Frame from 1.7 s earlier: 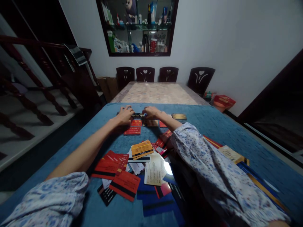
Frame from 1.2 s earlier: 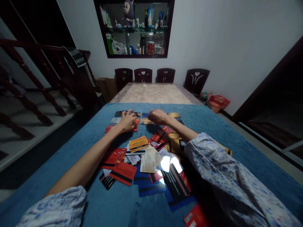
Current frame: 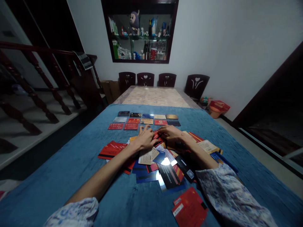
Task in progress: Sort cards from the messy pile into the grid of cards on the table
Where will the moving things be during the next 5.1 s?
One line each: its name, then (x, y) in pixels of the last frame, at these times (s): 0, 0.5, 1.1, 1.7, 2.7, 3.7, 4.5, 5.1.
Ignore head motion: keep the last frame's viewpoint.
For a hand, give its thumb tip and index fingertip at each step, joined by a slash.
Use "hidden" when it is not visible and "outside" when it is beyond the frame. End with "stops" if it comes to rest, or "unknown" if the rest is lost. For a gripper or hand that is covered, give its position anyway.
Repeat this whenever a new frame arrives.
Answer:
red card: (156, 135) (158, 135) (157, 133) (156, 131) (156, 132) (153, 132) (127, 128) (115, 125)
left hand: (158, 140)/(154, 140) (158, 140)/(154, 142) (152, 131)/(154, 134) (149, 133)/(155, 127) (151, 135)/(153, 128) (146, 137)/(150, 132) (122, 133)/(127, 127) (109, 130)/(115, 125)
right hand: (164, 137)/(157, 136) (164, 137)/(158, 136) (163, 130)/(158, 131) (164, 130)/(157, 127) (162, 136)/(157, 128) (159, 137)/(158, 134) (136, 132)/(135, 130) (121, 128)/(122, 126)

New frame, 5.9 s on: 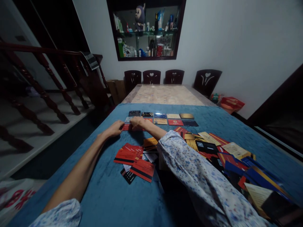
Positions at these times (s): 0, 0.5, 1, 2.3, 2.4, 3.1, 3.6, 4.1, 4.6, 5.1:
yellow card with black stripe: (151, 143) (151, 143) (151, 143) (154, 142) (155, 143) (156, 143) (155, 142) (155, 138) stops
left hand: (120, 131)/(125, 130) (120, 131)/(125, 128) (121, 131)/(125, 127) (148, 142)/(150, 141) (148, 143)/(150, 144) (149, 148)/(152, 148) (148, 145)/(153, 144) (146, 140)/(150, 139) (144, 139)/(149, 133) (145, 141)/(150, 133)
right hand: (133, 130)/(132, 127) (132, 128)/(131, 127) (134, 127)/(132, 125) (159, 141)/(155, 141) (159, 144)/(156, 143) (161, 147)/(158, 145) (160, 144)/(156, 143) (159, 136)/(157, 136) (157, 135)/(153, 132) (159, 136)/(153, 133)

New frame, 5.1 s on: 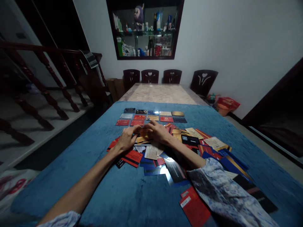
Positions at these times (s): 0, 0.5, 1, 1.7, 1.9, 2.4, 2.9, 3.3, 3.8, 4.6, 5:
yellow card with black stripe: (144, 131) (145, 129) (147, 128) (152, 118) (152, 117) (152, 116) (152, 116) (151, 116) (153, 116) (155, 117) (155, 117)
left hand: (136, 135)/(141, 128) (138, 133)/(141, 125) (141, 134)/(144, 125) (146, 123)/(149, 120) (146, 121)/(149, 118) (147, 121)/(148, 120) (145, 120)/(147, 120) (145, 120)/(148, 120) (146, 120)/(149, 119) (155, 128)/(158, 126) (167, 136)/(165, 137)
right hand: (149, 131)/(144, 128) (151, 135)/(143, 126) (152, 133)/(151, 130) (157, 122)/(155, 122) (157, 120)/(156, 120) (157, 120)/(156, 119) (157, 120)/(155, 119) (157, 120)/(155, 119) (158, 118)/(156, 117) (171, 128)/(164, 127) (174, 133)/(165, 131)

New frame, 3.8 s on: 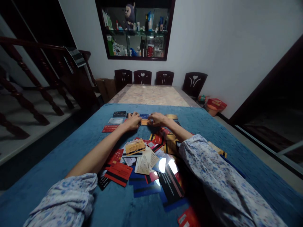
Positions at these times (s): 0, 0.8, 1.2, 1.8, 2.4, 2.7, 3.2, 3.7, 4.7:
red card: (156, 139) (156, 139) (160, 137) (161, 137) (162, 136) (161, 134) stops
left hand: (138, 125)/(141, 123) (147, 134)/(150, 133) (161, 144)/(159, 145) (162, 146)/(158, 146) (159, 142)/(159, 144) (156, 137)/(158, 141) (151, 136)/(158, 133) (152, 137)/(158, 130) (150, 137)/(155, 128)
right hand: (150, 123)/(148, 121) (165, 134)/(157, 133) (168, 139)/(158, 138) (169, 142)/(161, 140) (168, 139)/(163, 139) (167, 135)/(161, 135) (167, 135)/(160, 130) (167, 135)/(161, 129) (166, 139)/(159, 128)

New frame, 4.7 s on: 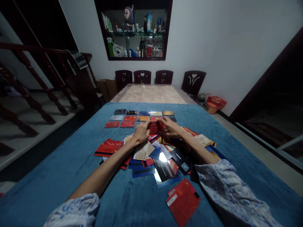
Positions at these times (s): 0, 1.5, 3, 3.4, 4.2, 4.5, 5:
red card: (156, 127) (148, 130) (114, 125) (111, 125) stops
left hand: (148, 131)/(152, 123) (141, 133)/(146, 128) (109, 129)/(114, 124) (106, 129)/(111, 123) (106, 128)/(110, 126) stops
right hand: (162, 132)/(156, 123) (153, 134)/(153, 129) (119, 129)/(122, 125) (116, 129)/(119, 125) (117, 129)/(119, 126) (117, 129)/(119, 125) (122, 127)/(123, 125)

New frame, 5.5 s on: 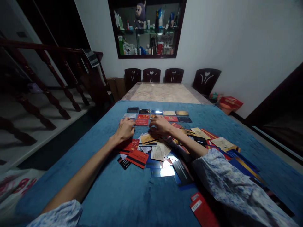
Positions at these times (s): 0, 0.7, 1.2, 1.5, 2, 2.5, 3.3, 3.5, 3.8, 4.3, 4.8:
yellow card with black stripe: (149, 138) (149, 139) (151, 140) (150, 140) (150, 137) (148, 134) (149, 132) (149, 132) (150, 132) (150, 132) (153, 127)
left hand: (134, 128)/(137, 128) (146, 145)/(147, 142) (147, 146)/(146, 146) (146, 145)/(146, 145) (145, 142)/(147, 142) (139, 135)/(145, 134) (140, 137)/(144, 129) (140, 136)/(144, 129) (142, 137)/(146, 128) (143, 137)/(146, 128) (146, 131)/(150, 124)
right hand: (151, 129)/(150, 129) (157, 142)/(155, 141) (158, 140)/(157, 141) (158, 143)/(156, 142) (157, 139)/(154, 140) (155, 132)/(151, 132) (156, 134)/(149, 129) (156, 135)/(149, 128) (154, 135)/(149, 127) (155, 137)/(152, 127) (159, 132)/(158, 127)

